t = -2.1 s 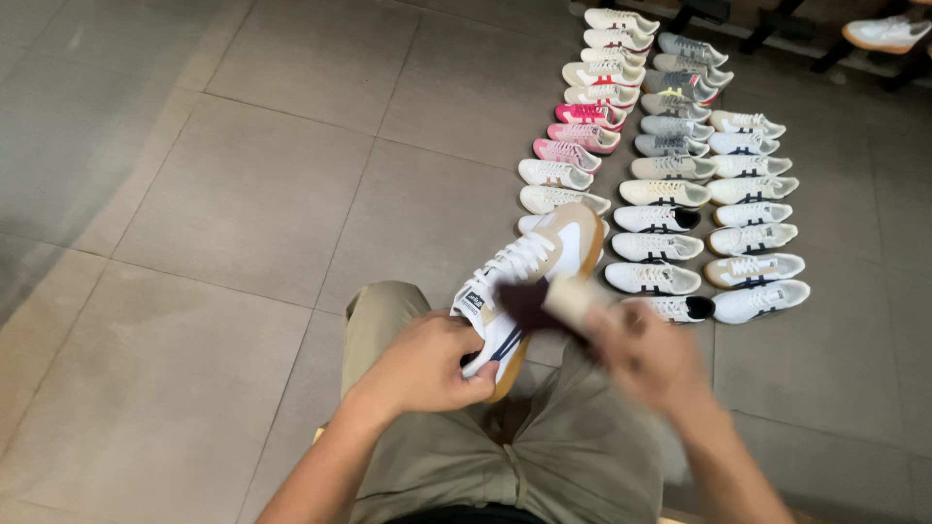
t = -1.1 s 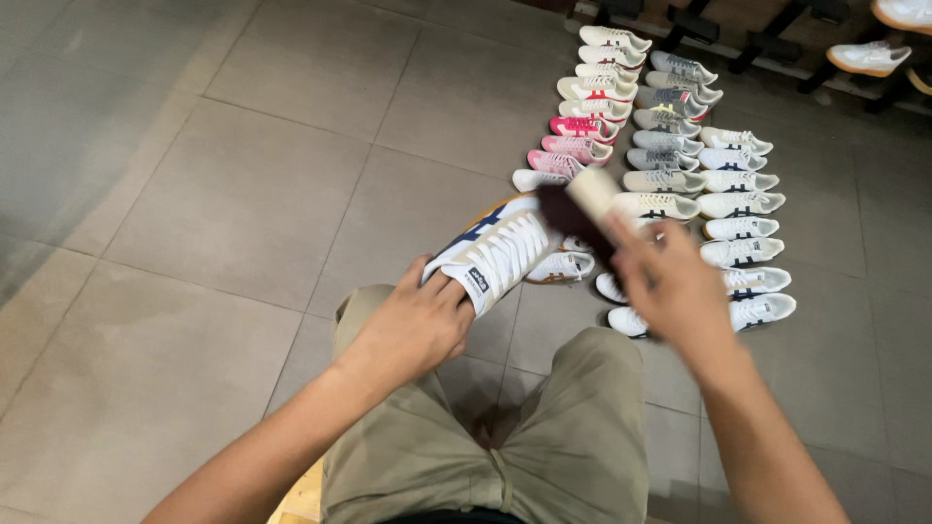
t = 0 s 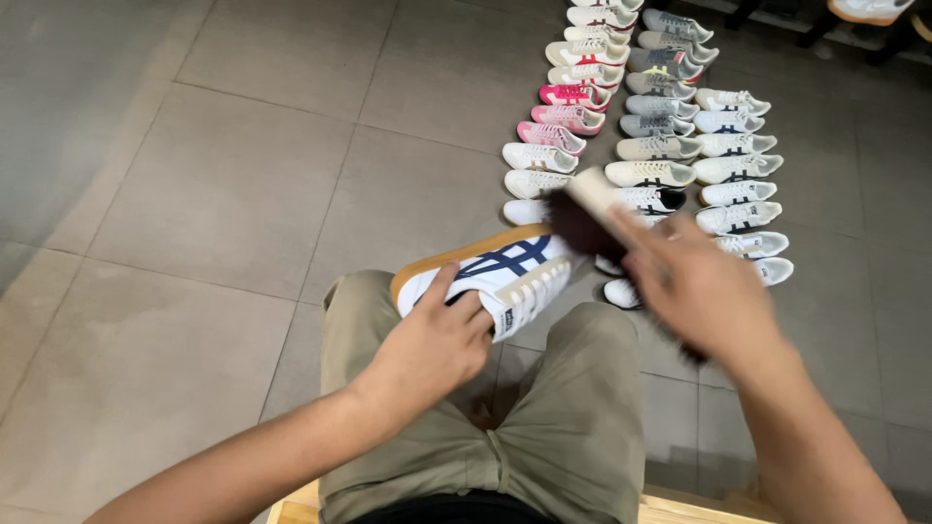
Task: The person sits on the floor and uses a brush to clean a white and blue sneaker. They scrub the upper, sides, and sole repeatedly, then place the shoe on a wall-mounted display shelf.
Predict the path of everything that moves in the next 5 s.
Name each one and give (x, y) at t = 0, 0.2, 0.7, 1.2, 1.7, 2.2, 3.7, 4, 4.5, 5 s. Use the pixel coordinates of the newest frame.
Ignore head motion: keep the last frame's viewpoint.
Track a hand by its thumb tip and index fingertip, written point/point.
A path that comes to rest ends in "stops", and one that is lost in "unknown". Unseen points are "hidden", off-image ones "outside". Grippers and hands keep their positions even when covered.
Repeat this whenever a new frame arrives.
white sneaker with blue stripes and gum sole: (488, 277) (490, 279) (490, 255) (477, 274) (473, 263) (471, 266) (432, 251) (486, 283) (470, 279) (456, 283)
wooden brush with dark bristles: (612, 245) (577, 239) (630, 232) (573, 232) (517, 289) (639, 221) (489, 380) (584, 181) (556, 252) (534, 274)
left hand: (470, 338)/(475, 342) (479, 337)/(482, 338) (460, 341)/(458, 331) (446, 317)/(442, 318) (373, 286)/(455, 295) (430, 321)/(439, 298) (420, 329)/(414, 318) (472, 361)/(463, 351) (434, 354)/(447, 331) (399, 313)/(441, 299)
right hand: (631, 279)/(610, 226) (596, 283)/(570, 239) (632, 261)/(640, 210) (583, 282)/(609, 266) (567, 356)/(567, 318) (655, 275)/(697, 203) (511, 411)/(540, 358) (596, 227)/(629, 177) (566, 277)/(592, 239) (569, 326)/(583, 328)

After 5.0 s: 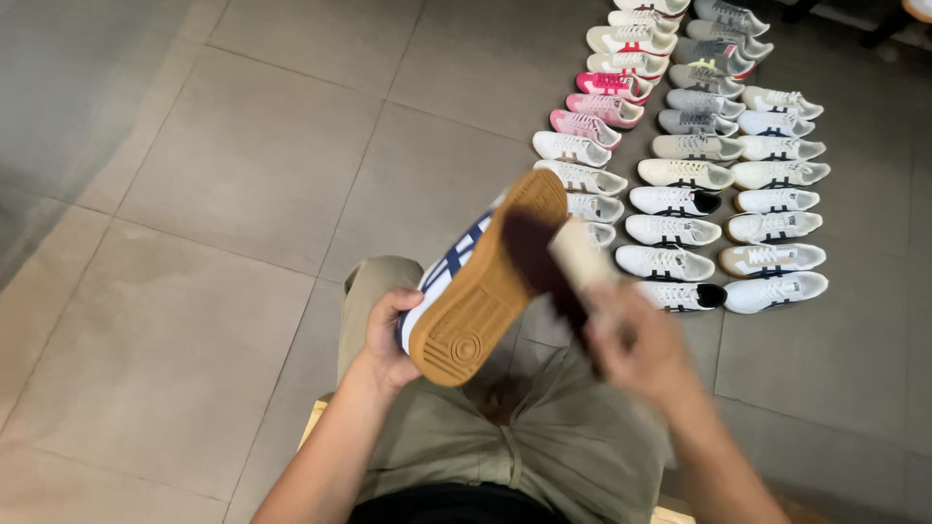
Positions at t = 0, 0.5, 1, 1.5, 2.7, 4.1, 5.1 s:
white sneaker with blue stripes and gum sole: (482, 279) (489, 290) (488, 284) (491, 273) (471, 250) (513, 287) (488, 276)
wooden brush with dark bristles: (564, 277) (611, 260) (629, 240) (616, 230) (465, 461) (659, 234) (615, 306)
left hand: (423, 306)/(465, 294) (445, 295)/(468, 285) (439, 296)/(460, 291) (442, 287)/(467, 279) (425, 278)/(451, 270) (473, 367)/(478, 353) (472, 350)/(480, 340)
right hand: (595, 334)/(611, 337) (625, 309)/(626, 267) (626, 268)/(636, 223) (610, 271)/(608, 220) (511, 456)/(495, 451) (657, 269)/(678, 224) (629, 338)/(658, 283)

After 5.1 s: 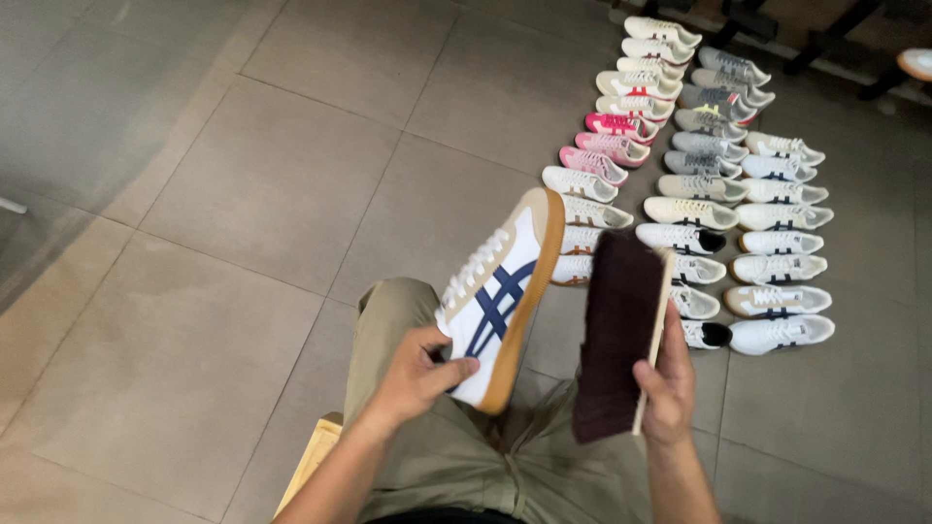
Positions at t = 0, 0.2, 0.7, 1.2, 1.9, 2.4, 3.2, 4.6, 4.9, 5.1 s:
white sneaker with blue stripes and gum sole: (501, 298) (537, 321) (481, 290) (469, 283) (492, 287) (496, 276) (505, 301) (506, 230) (502, 238) (510, 324)
wooden brush with dark bristles: (623, 335) (639, 233) (542, 313) (510, 363) (551, 344) (488, 408) (537, 399) (560, 292) (683, 263) (631, 257)
left hand: (482, 370)/(491, 361) (513, 394)/(514, 382) (422, 327)/(470, 318) (429, 330)/(453, 338) (443, 315)/(473, 318) (440, 320)/(478, 321) (454, 339)/(457, 357) (464, 282)/(485, 275) (433, 266)/(458, 266) (453, 314)/(473, 319)
right hand: (636, 368)/(666, 315) (652, 276)/(692, 225) (558, 348)/(585, 297) (541, 400)/(545, 378) (564, 398)/(585, 367) (537, 446)/(539, 432) (595, 441)/(569, 418) (595, 332)/(605, 277) (693, 285)/(717, 227) (671, 290)/(671, 235)

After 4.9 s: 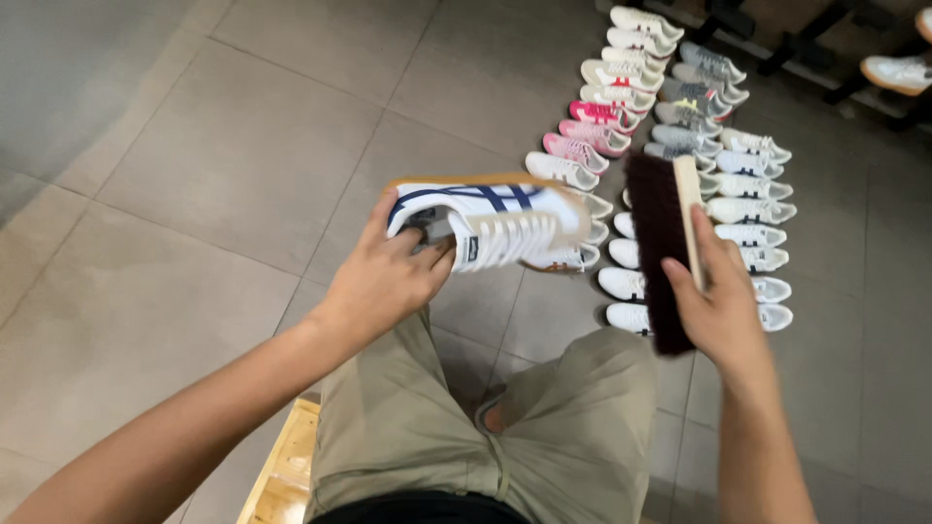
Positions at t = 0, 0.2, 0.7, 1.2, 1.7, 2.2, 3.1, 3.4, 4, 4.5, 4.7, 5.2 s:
white sneaker with blue stripes and gum sole: (492, 221) (499, 308) (495, 362) (505, 258) (493, 221) (499, 245) (514, 290) (510, 279) (524, 277) (502, 275) (511, 291) (507, 283)
wooden brush with dark bristles: (667, 250) (620, 243) (609, 282) (737, 330) (613, 288) (606, 284) (607, 276) (576, 336) (524, 414) (480, 444) (597, 217) (566, 258)
left hand: (421, 248)/(447, 249) (440, 297)/(461, 303) (433, 333)/(448, 334) (452, 307)/(447, 308) (483, 288)/(488, 276) (483, 268)/(484, 263) (477, 302)/(494, 328) (469, 301)/(487, 327) (470, 310)/(486, 336) (453, 303)/(461, 330) (466, 306)/(467, 334) (469, 293)/(463, 315)
right hand: (676, 273)/(701, 216) (657, 276)/(659, 222) (672, 330)/(634, 292) (766, 374)/(774, 309) (616, 319)/(624, 280) (606, 324)/(646, 296) (623, 298)/(649, 259) (595, 378)/(617, 370) (590, 437)/(575, 427) (503, 478)/(546, 461) (613, 283)/(642, 278) (587, 321)/(606, 321)

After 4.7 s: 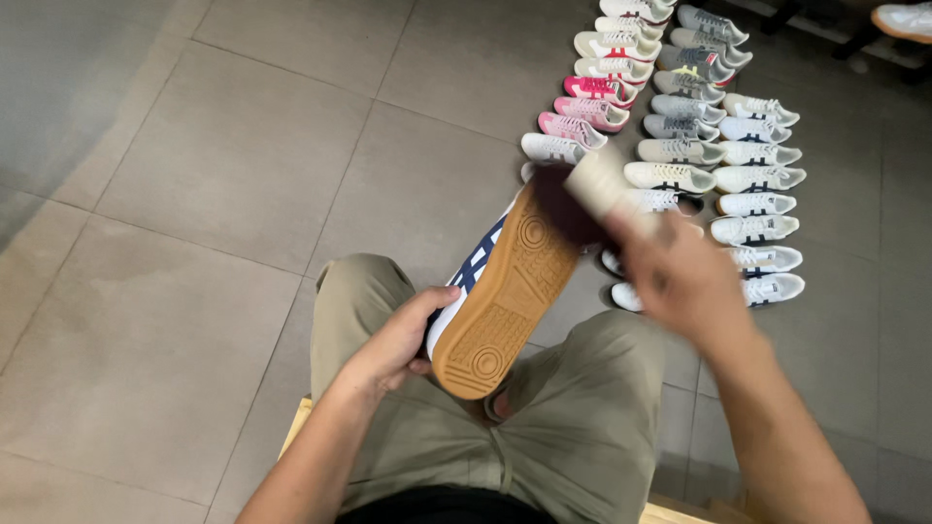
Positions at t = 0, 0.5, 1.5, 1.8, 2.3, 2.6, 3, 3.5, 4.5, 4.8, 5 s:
white sneaker with blue stripes and gum sole: (505, 282) (502, 274) (552, 96) outside outside outside hidden hidden outside outside outside
wooden brush with dark bristles: (590, 201) (562, 244) (559, 152) outside outside outside outside outside outside outside outside
left hand: (460, 300)/(463, 328) (462, 287)/(458, 309) (527, 182)/(524, 166) (572, 83)/(568, 64) outside unknown
right hand: (608, 268)/(639, 260) (585, 307)/(605, 306) (621, 172)/(626, 160) outside outside outside outside outside outside outside outside

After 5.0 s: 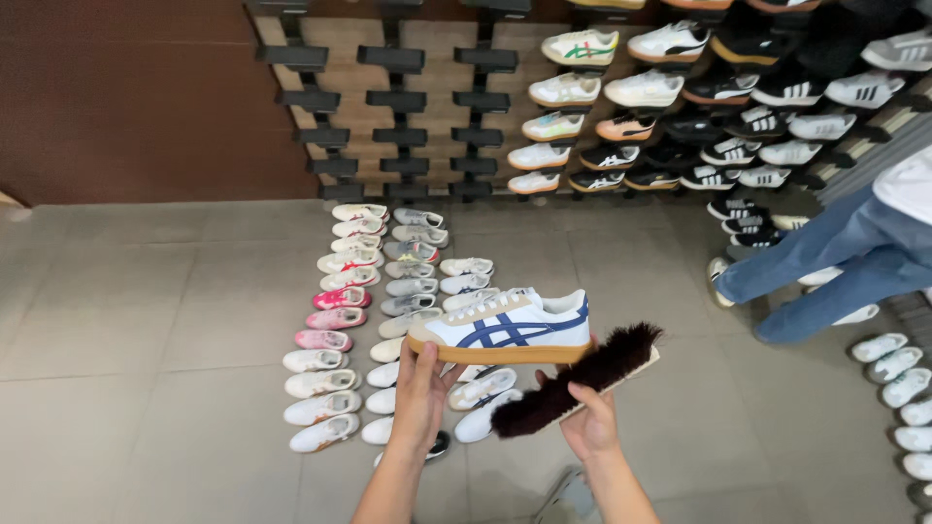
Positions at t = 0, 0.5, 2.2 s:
white sneaker with blue stripes and gum sole: (499, 327) (655, 268) outside
wooden brush with dark bristles: (577, 383) (733, 343) outside
left hand: (430, 349)/(435, 336) (594, 278)/(585, 259) outside
right hand: (571, 393)/(593, 343) (737, 351)/(741, 303) outside

